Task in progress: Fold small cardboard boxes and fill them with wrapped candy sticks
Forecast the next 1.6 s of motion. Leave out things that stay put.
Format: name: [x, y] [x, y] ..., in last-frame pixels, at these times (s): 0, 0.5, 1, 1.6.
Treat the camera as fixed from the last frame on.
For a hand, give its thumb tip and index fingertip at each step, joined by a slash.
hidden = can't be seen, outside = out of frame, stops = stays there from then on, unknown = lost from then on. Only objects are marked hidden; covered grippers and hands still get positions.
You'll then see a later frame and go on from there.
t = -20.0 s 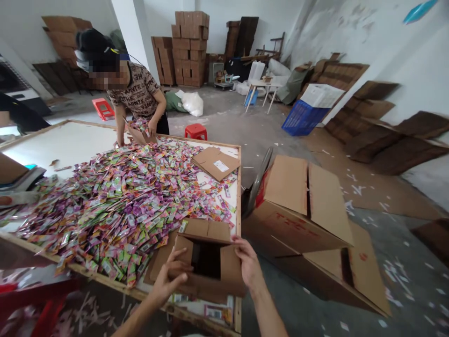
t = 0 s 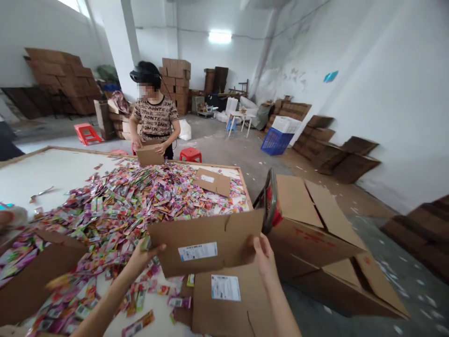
small brown cardboard box: [207, 242] [213, 247] [199, 278] [203, 282]
left hand: [167, 242]/[165, 238] [157, 253]/[155, 226] [172, 281]/[188, 265] [179, 303]/[186, 295]
right hand: [254, 236]/[252, 230] [256, 225]/[257, 229] [249, 233]/[240, 229] [219, 264]/[221, 256]

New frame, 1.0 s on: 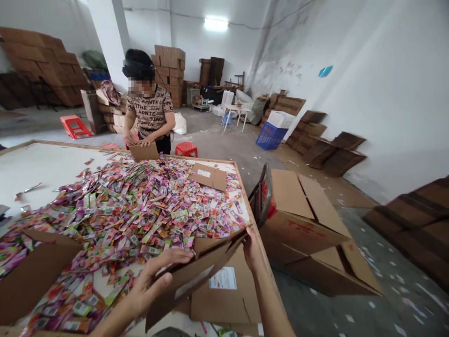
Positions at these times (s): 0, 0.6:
left hand: [172, 277]/[187, 260] [179, 296]/[185, 287]
right hand: [246, 227]/[237, 223] [217, 257]/[219, 249]

